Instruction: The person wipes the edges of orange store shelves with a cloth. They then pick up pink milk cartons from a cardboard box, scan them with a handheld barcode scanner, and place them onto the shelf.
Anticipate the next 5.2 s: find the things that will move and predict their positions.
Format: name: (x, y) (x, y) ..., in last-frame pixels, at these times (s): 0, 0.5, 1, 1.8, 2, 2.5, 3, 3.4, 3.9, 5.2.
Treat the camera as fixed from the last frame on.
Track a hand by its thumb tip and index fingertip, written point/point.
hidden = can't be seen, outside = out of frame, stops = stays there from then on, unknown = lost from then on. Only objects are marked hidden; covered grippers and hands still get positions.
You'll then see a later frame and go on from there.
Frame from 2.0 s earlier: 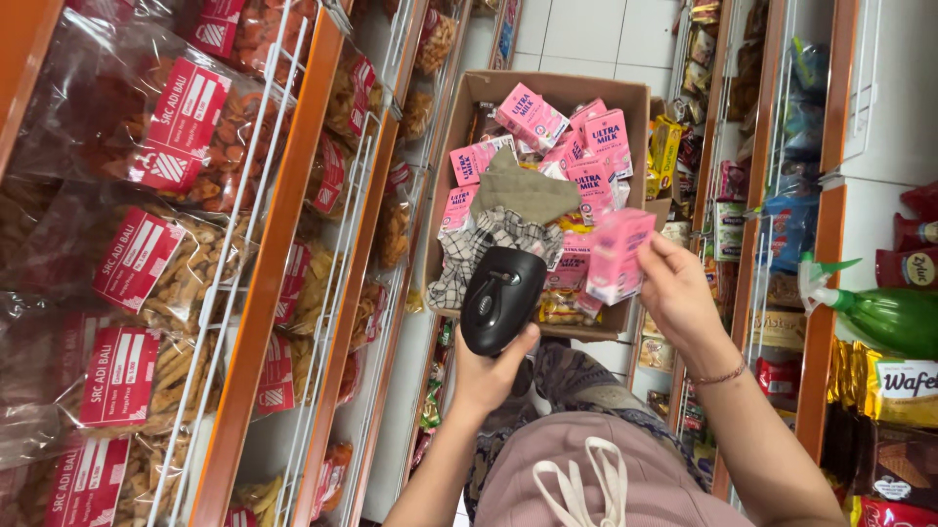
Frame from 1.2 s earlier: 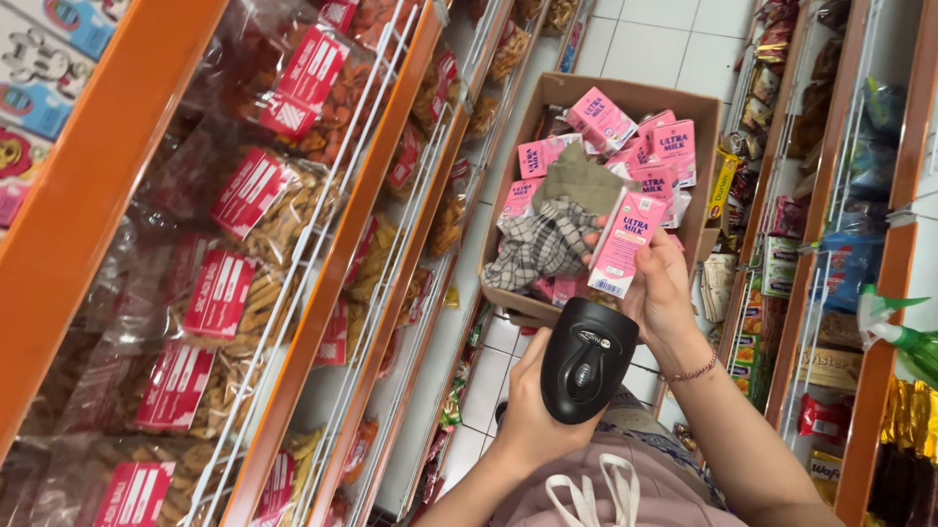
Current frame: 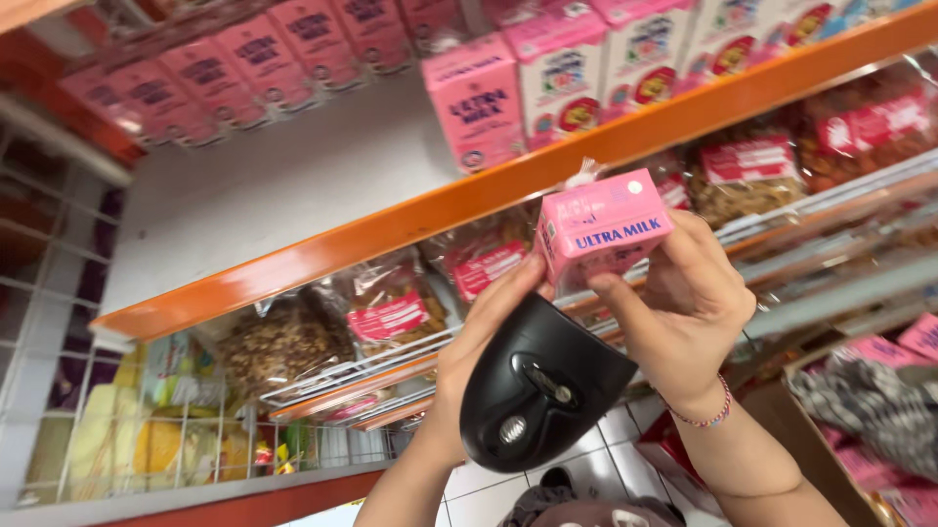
black handheld barcode scanner: (542, 384) (421, 315) (416, 301) (413, 271) (411, 269) (420, 257) (423, 247) (437, 258) (444, 252) outside
pink Ultra Milk carton: (604, 230) (457, 179) (446, 166) (435, 137) (435, 135) stops
pink Ultra Milk carton: (475, 105) (475, 105) (475, 105) (439, 93) (437, 91) (430, 83) (429, 81) (424, 86) (385, 69) (385, 69)
left hand: (554, 359)/(542, 287) (435, 304)/(413, 250) (431, 301)/(409, 248) (435, 306)/(402, 235) (434, 299)/(402, 230) (446, 290)/(413, 211) (459, 287)/(422, 211) (446, 311)/(415, 204) (459, 295)/(430, 199) outside
right hand: (596, 270)/(633, 212) (453, 218)/(482, 163) (443, 208)/(474, 143) (435, 180)/(476, 145) (446, 182)/(476, 139) (450, 171)/(470, 132) (463, 172)/(473, 133) (477, 178)/(479, 129) (468, 168)/(494, 116) outside

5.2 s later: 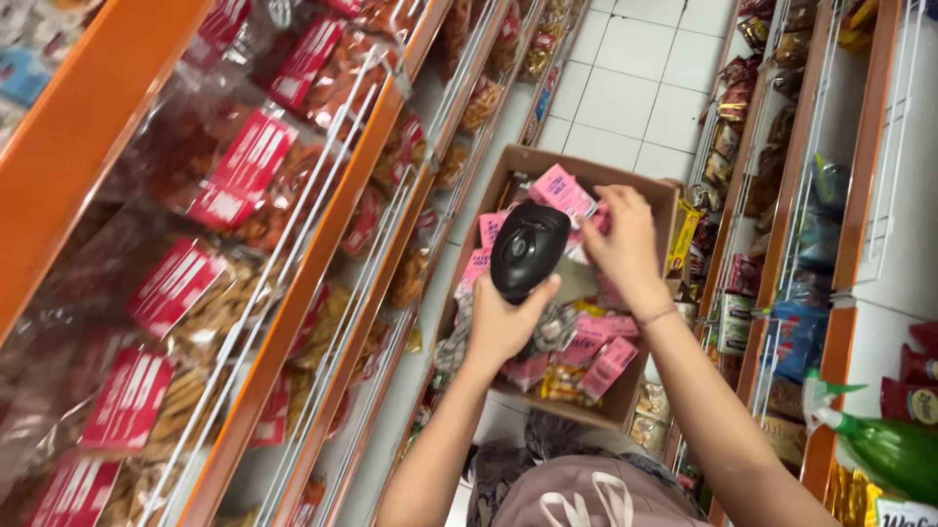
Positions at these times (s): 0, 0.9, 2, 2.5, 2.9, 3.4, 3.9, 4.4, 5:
black handheld barcode scanner: (528, 252) (544, 248) (454, 372) outside outside outside outside outside outside
pink Ultra Milk carton: (595, 220) (603, 225) (532, 247) (309, 298) outside outside outside outside outside
left hand: (555, 281)/(546, 271) (569, 288)/(557, 267) (497, 414)/(470, 359) outside/(234, 483) outside outside outside outside outside
right hand: (585, 220)/(597, 192) (609, 245)/(596, 200) (549, 275)/(516, 219) (313, 344)/(274, 264) outside outside outside outside outside

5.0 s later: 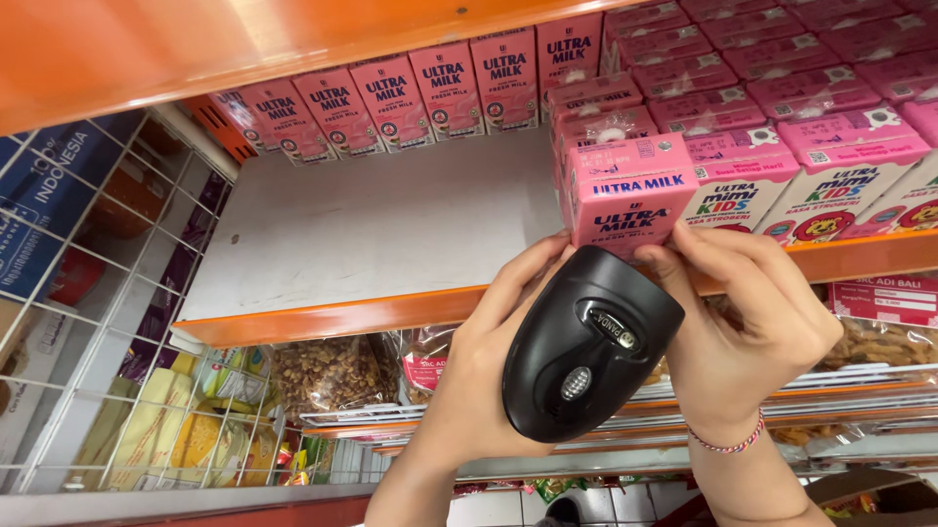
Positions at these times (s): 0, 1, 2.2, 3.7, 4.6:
black handheld barcode scanner: (588, 344) (607, 316) (915, 487) outside outside
pink Ultra Milk carton: (630, 196) (648, 167) (652, 176) stops
left hand: (601, 403)/(575, 273) (599, 388)/(590, 237) outside/(926, 485) outside outside
right hand: (648, 237)/(683, 225) (674, 232)/(687, 214) outside outside outside

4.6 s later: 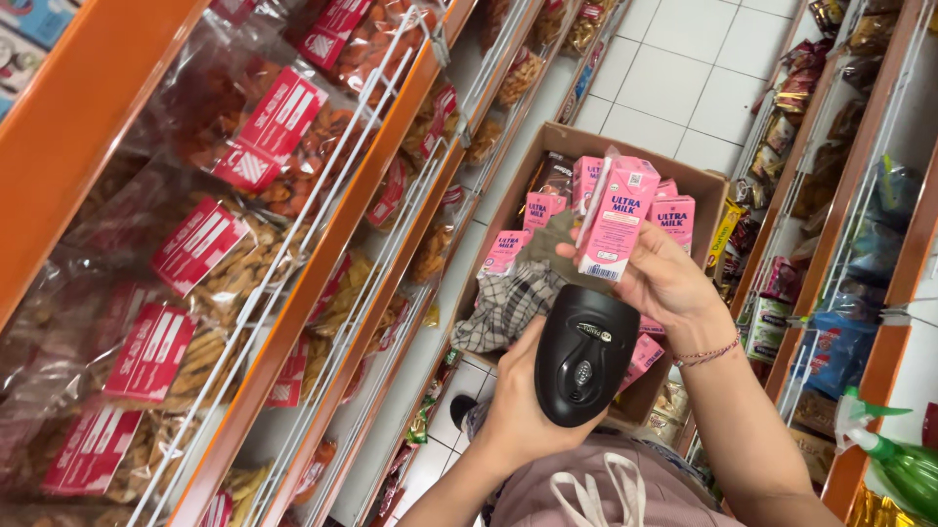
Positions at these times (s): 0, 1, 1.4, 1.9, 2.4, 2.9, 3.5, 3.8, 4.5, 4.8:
black handheld barcode scanner: (585, 354) outside outside outside outside outside outside outside outside outside
pink Ultra Milk carton: (617, 220) (119, 446) outside outside outside outside outside outside outside outside
left hand: (604, 396)/(592, 346) outside outside outside outside outside outside outside outside outside
right hand: (630, 241)/(592, 219) (210, 466)/(192, 360) outside outside outside outside outside outside outside outside

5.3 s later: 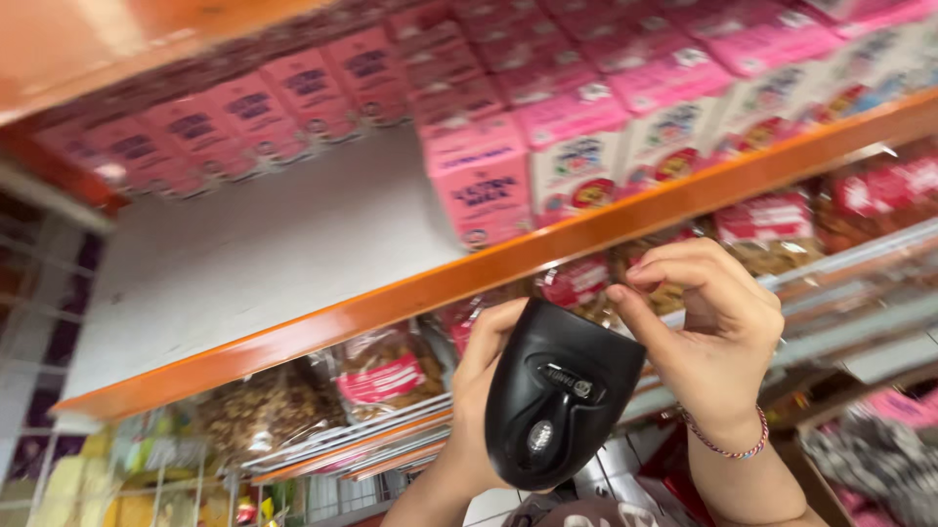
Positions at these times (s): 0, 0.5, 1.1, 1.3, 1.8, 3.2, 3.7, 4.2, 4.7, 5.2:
black handheld barcode scanner: (558, 394) (904, 431) outside outside outside outside stops
left hand: (585, 420)/(557, 334) (937, 500)/(922, 433) outside outside outside outside outside outside outside outside
right hand: (616, 286)/(638, 269) outside outside outside outside outside outside outside outside outside

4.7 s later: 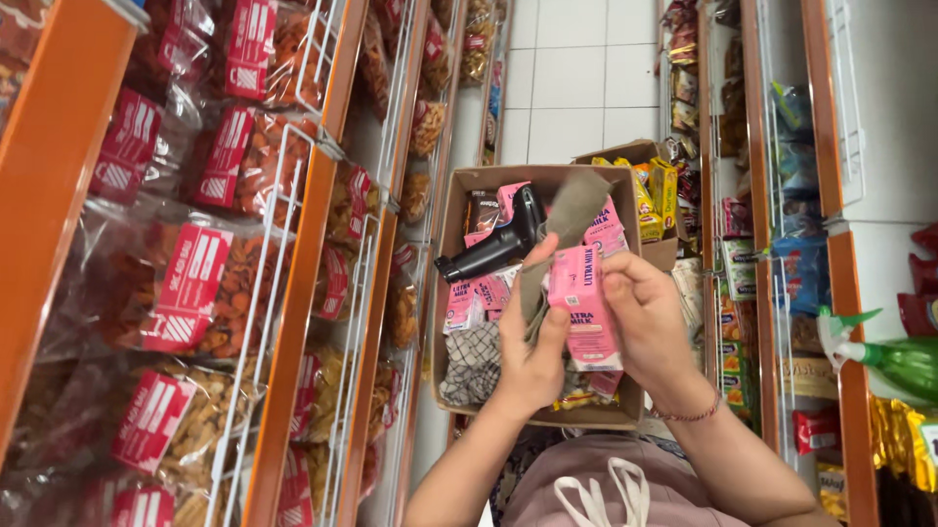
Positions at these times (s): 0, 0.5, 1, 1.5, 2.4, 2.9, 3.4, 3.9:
pink Ultra Milk carton: (585, 306) (648, 279) (670, 236) (589, 289) (525, 357) (525, 347) (526, 335) (551, 318)
olive green cloth: (564, 234) (592, 275) (586, 288) (583, 297) stops
grey checkered cloth: (472, 363) (472, 363) (472, 363) (472, 387) (448, 423) (490, 369) (474, 357) (489, 340)
left hand: (562, 305)/(549, 242) (591, 352)/(608, 289) (616, 320)/(592, 259) (492, 397)/(477, 349) (483, 410)/(465, 374) (519, 427)/(519, 375) (485, 385)/(465, 338) (485, 355)/(482, 320)
right hand: (606, 273)/(589, 271) (649, 292)/(631, 246) (712, 232)/(653, 208) (593, 290)/(558, 258) (526, 354)/(509, 312) (530, 315)/(508, 265) (547, 327)/(513, 301) (581, 294)/(542, 272)

